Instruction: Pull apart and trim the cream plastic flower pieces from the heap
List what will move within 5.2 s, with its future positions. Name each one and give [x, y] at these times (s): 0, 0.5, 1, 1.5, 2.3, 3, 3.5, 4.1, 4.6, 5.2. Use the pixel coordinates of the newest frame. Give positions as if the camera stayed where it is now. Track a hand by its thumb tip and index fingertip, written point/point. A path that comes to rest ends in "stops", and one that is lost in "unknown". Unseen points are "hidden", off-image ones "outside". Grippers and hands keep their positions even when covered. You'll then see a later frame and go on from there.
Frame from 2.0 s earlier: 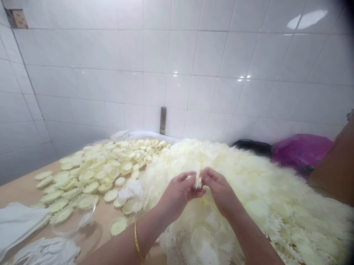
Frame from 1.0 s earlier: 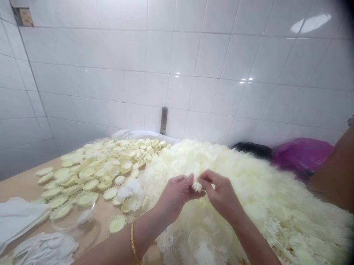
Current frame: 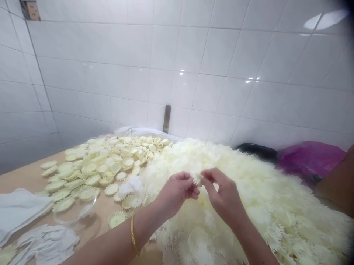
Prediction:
stack of cream plastic flower pieces: [196, 180] [196, 181] [197, 184] [193, 183] [189, 180] [195, 185] [194, 181] [195, 184] [194, 183] [191, 188]
left hand: [197, 180]/[194, 181] [197, 175]/[197, 182] [198, 186]/[192, 182] [200, 185]/[197, 184] [196, 178]/[192, 186] [195, 174]/[195, 185] [198, 181]/[195, 183] [200, 179]/[202, 184] [203, 185]/[198, 194] [190, 172]/[188, 190]
right hand: [204, 178]/[203, 182] [201, 178]/[203, 189] [200, 179]/[199, 184] [199, 179]/[198, 184] [196, 178]/[196, 182] [199, 177]/[199, 177] [200, 176]/[199, 184] [201, 179]/[199, 181] [202, 175]/[203, 185] [199, 177]/[200, 188]

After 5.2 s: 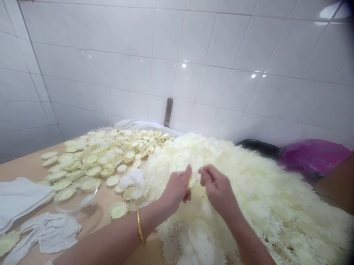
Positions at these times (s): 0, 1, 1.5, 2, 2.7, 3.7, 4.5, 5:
stack of cream plastic flower pieces: [192, 181] [199, 180] [200, 182] [205, 198] [193, 180] [195, 187] [191, 184] [194, 183]
left hand: [191, 165]/[189, 183] [203, 179]/[203, 181] [203, 182]/[202, 183] [208, 196]/[214, 191] [202, 179]/[197, 182] [204, 182]/[200, 190] [184, 162]/[200, 187] [202, 182]/[200, 183]
right hand: [201, 171]/[202, 181] [201, 170]/[205, 180] [207, 169]/[208, 178] [230, 159]/[231, 170] [213, 170]/[214, 180] [215, 165]/[213, 170] [197, 183]/[195, 177] [206, 170]/[205, 175]

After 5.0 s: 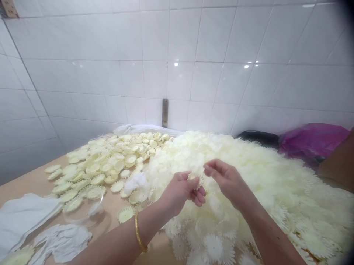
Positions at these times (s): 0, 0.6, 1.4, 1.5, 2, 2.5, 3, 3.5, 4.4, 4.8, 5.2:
stack of cream plastic flower pieces: [196, 181] [194, 185] [195, 176] [195, 178] [197, 178] [191, 175] [195, 178] [199, 180] [195, 180] [192, 181] [195, 183]
left hand: [203, 179]/[201, 180] [199, 172]/[202, 188] [201, 185]/[201, 179] [200, 183]/[200, 181] [199, 186]/[202, 178] [194, 176]/[195, 173] [202, 180]/[199, 174] [197, 186]/[198, 179] [205, 179]/[203, 182] [204, 185]/[203, 184] [200, 194]/[205, 187]
right hand: [206, 166]/[206, 172] [201, 183]/[196, 187] [202, 173]/[205, 181] [202, 174]/[205, 183] [203, 171]/[207, 179] [207, 166]/[210, 175] [201, 173]/[202, 181] [202, 169]/[206, 177] [206, 170]/[208, 180] [195, 177]/[200, 180] [195, 180]/[199, 186]

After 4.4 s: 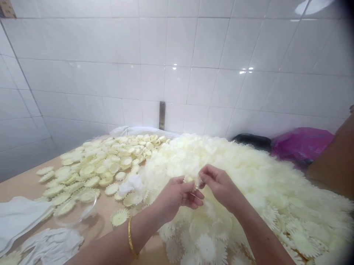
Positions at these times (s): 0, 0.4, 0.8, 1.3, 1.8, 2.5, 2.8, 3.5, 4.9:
stack of cream plastic flower pieces: [190, 183] [186, 183] [190, 185] [190, 183] [163, 210] [192, 214] [186, 207] [179, 195] [195, 175]
left hand: [199, 181]/[198, 184] [198, 187]/[198, 186] [194, 196]/[199, 189] [188, 191]/[195, 187] [164, 215]/[172, 212] [204, 214]/[202, 213] [196, 201]/[194, 209] [179, 174]/[189, 191] [198, 174]/[203, 175]
right hand: [200, 173]/[202, 182] [189, 179]/[195, 183] [190, 182]/[193, 188] [195, 173]/[200, 183] [232, 176]/[239, 191] [232, 160]/[235, 154] [201, 194]/[197, 197] [184, 193]/[183, 201] [199, 166]/[203, 177]

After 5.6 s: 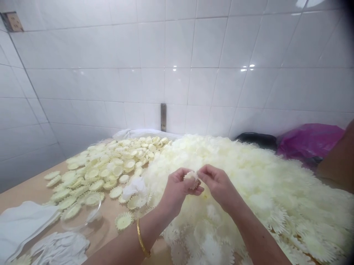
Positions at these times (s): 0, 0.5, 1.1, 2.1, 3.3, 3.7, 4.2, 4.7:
stack of cream plastic flower pieces: [191, 179] [190, 182] [197, 182] [201, 184] [200, 181] [197, 185] [202, 186] [205, 180]
left hand: [198, 180]/[196, 176] [199, 183]/[191, 179] [201, 184]/[190, 174] [205, 183]/[202, 192] [203, 175]/[195, 185] [198, 171]/[200, 186] [203, 171]/[209, 184] [206, 174]/[202, 180]
right hand: [198, 172]/[200, 182] [192, 177]/[192, 179] [201, 166]/[206, 177] [205, 166]/[214, 182] [204, 173]/[203, 181] [200, 183]/[200, 188] [200, 179]/[206, 187] [207, 167]/[213, 178]

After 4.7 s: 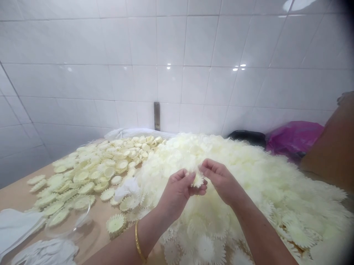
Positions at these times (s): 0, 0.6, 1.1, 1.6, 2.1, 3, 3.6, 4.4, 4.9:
stack of cream plastic flower pieces: [197, 179] [192, 186] [193, 192] [192, 192] [193, 186] [186, 184] [194, 182] [184, 179] [191, 184]
left hand: [197, 173]/[194, 179] [196, 180]/[186, 187] [201, 179]/[197, 185] [198, 179]/[195, 186] [200, 187]/[200, 181] [184, 169]/[197, 180] [195, 172]/[203, 177] [195, 180]/[184, 175] [198, 178]/[193, 167]
right hand: [198, 166]/[205, 177] [216, 157]/[219, 165] [198, 171]/[204, 183] [201, 169]/[205, 177] [213, 159]/[210, 161] [189, 180]/[190, 187] [195, 173]/[201, 180] [186, 181]/[190, 181] [191, 172]/[197, 179]

